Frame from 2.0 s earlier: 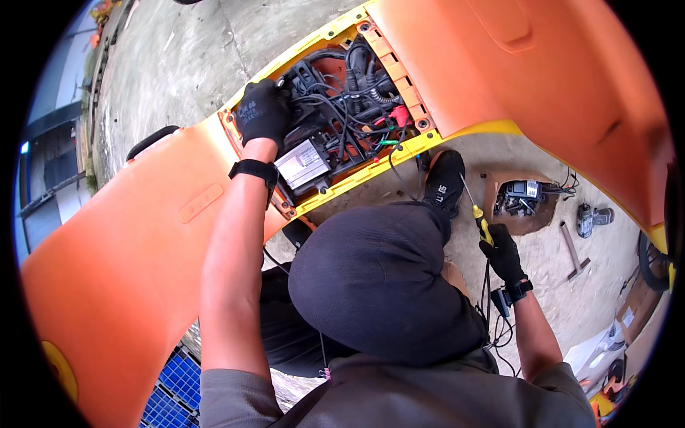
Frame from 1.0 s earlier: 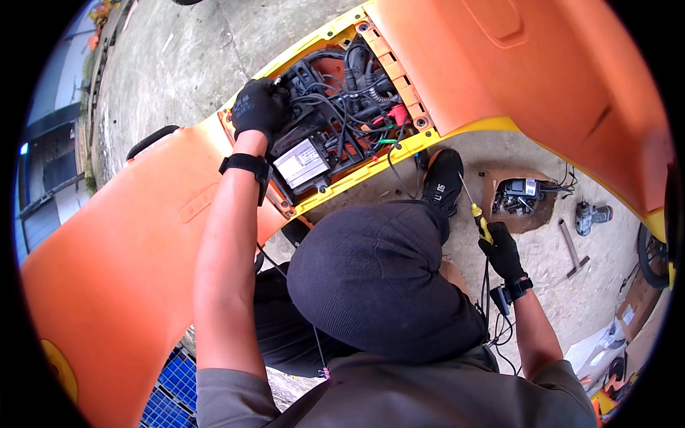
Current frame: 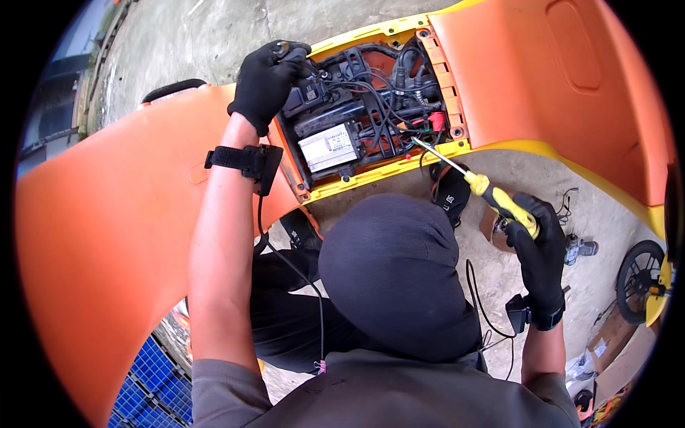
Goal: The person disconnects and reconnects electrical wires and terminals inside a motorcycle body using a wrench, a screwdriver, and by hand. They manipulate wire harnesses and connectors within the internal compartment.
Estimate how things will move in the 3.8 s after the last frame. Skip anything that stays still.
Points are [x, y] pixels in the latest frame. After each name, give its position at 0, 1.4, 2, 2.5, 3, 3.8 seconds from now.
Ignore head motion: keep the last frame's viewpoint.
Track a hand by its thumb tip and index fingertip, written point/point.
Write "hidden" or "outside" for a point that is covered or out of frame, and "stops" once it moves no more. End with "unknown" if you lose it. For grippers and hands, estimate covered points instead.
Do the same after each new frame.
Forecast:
yellow and black screwdriver: [482, 186] [348, 23] [308, 12] [286, 8] [315, 10] [333, 26]
metal socket wrench: [283, 50] [301, 36] [293, 40] [295, 44] [307, 43] [312, 49]
left hand: [301, 50]/[309, 49] [320, 41]/[326, 40] [314, 47]/[322, 44] [314, 50]/[322, 49] [318, 56]/[327, 52] [323, 61]/[329, 58]
right hand: [516, 228]/[518, 203] outside outside outside outside outside

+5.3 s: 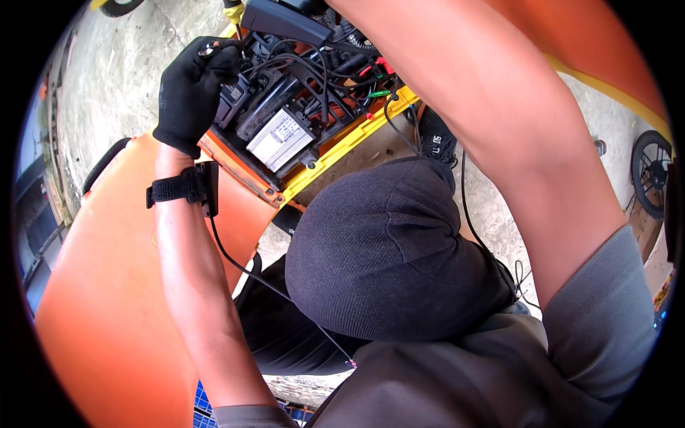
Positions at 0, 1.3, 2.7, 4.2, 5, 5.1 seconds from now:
yellow and black screwdriver: [234, 13] outside [495, 176] [505, 143] hidden hidden
metal socket wrench: [212, 48] [171, 60] hidden [310, 168] hidden hidden
left hand: [231, 52]/[239, 45] [139, 63]/[159, 43] [245, 69]/[243, 63] [355, 92]/[360, 88] [285, 144]/[276, 139] [290, 143]/[279, 138]

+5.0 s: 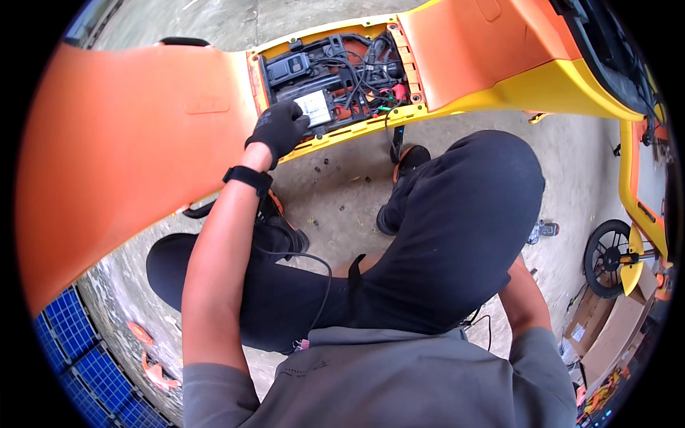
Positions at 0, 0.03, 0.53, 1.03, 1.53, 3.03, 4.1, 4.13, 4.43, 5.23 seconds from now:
black wire bundle with connectors: [354, 83] [354, 83] [354, 83] [354, 83] [344, 89] [352, 94] [335, 93] [336, 92] [334, 92] [350, 95]
left hand: [306, 119]/[299, 117] [309, 121]/[302, 117] [330, 129]/[318, 125] [290, 120]/[276, 114] [330, 77]/[327, 48] [333, 96]/[327, 73] [330, 74]/[334, 76] [329, 74]/[333, 76] [329, 72]/[333, 78] [297, 100]/[296, 101]
right hand: [479, 196]/[479, 187] [481, 196]/[481, 187] [515, 196]/[514, 190] [296, 18]/[304, 11] [347, 73]/[356, 55] [376, 124]/[381, 123] [335, 102]/[336, 102] [338, 102]/[339, 102] [337, 103]/[343, 106] [381, 71]/[383, 65]

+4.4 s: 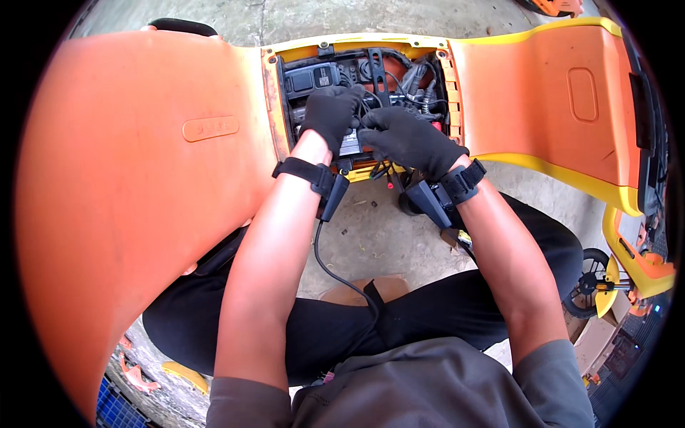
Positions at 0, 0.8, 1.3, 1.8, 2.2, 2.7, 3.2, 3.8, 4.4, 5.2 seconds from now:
black wire bundle with connectors: [363, 118] [380, 123] [379, 125] [368, 128] [367, 122] [361, 125] [362, 122] [363, 116] [360, 129] [377, 126]
left hand: [357, 89]/[359, 97] [314, 117]/[310, 115] [362, 106]/[361, 101] [376, 102]/[370, 106] [358, 99]/[365, 102] [350, 102]/[357, 105] [345, 102]/[350, 111] [359, 134]/[348, 125] [363, 109]/[368, 109] [375, 109]/[376, 114]
right hand: [368, 133]/[371, 136] [419, 102]/[420, 94] [383, 120]/[392, 121] [370, 119]/[377, 128] [391, 100]/[392, 95] [406, 138]/[392, 117] [404, 118]/[405, 115] [387, 123]/[401, 106] [367, 147]/[366, 132] [399, 109]/[395, 106]

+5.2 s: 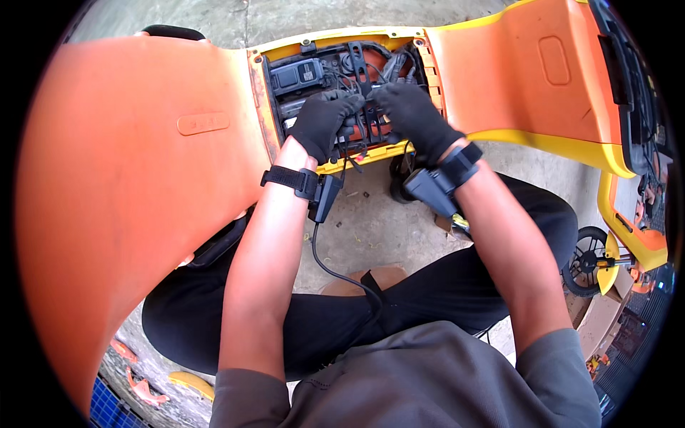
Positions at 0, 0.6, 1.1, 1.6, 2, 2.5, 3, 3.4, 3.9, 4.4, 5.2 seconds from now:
black wire bundle with connectors: [358, 116] [339, 122] [348, 122] [341, 124] stops
black cable with green connector: hidden [374, 90] [392, 62] [354, 31] [342, 62] [352, 76] [352, 77] [347, 87] hidden hidden hidden
left hand: [353, 100]/[355, 104] [342, 104]/[346, 109] [312, 124]/[294, 106] [346, 46]/[349, 45] [333, 66]/[337, 59] [325, 77]/[322, 73] [327, 80]/[328, 78] [327, 87]/[324, 79] [334, 74]/[330, 69] [336, 83]/[328, 70] [332, 83]/[329, 73]
right hand: [376, 97]/[373, 95] [376, 101]/[380, 103] [394, 57]/[392, 59] [364, 34]/[366, 34] [355, 67]/[353, 68] [380, 87]/[375, 84] [368, 89]/[371, 90] [356, 82]/[364, 81] [364, 78]/[369, 77] [347, 79]/[359, 74] [340, 80]/[357, 63]

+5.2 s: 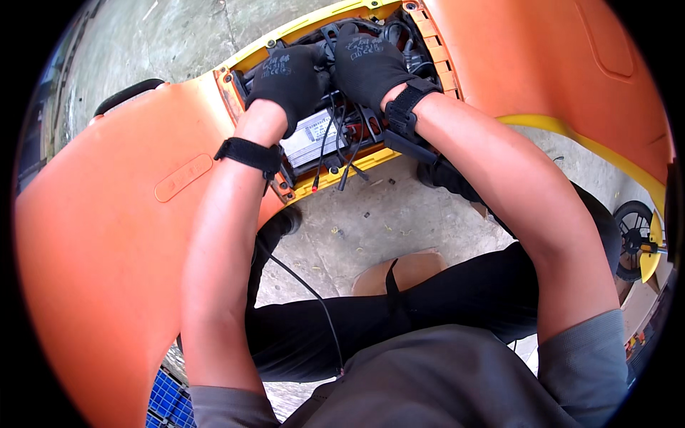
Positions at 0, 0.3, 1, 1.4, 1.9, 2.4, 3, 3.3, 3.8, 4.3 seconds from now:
black wire bundle with connectors: [336, 128] [336, 128] [343, 135] [350, 133] [346, 124] [352, 123] [348, 118] stops
black cable with green connector: hidden [339, 74] [352, 69] [359, 64] [366, 58] [361, 51] [366, 47] [369, 52] [361, 55] [378, 43]
left hand: [325, 74]/[319, 62] [326, 77]/[326, 68] [335, 76]/[336, 70] [333, 78]/[337, 70] [334, 94]/[328, 82] [333, 79]/[338, 73] [340, 88]/[325, 69] [337, 99]/[320, 88] [311, 75]/[317, 55] [330, 76]/[328, 62]
right hand: [336, 66]/[353, 41] [347, 63]/[356, 51] [383, 81]/[381, 73] [394, 88]/[388, 76] [377, 74]/[373, 69] [368, 66]/[375, 70] [370, 48]/[379, 54] [376, 44]/[384, 51] [366, 47]/[374, 44] [385, 38]/[390, 27]

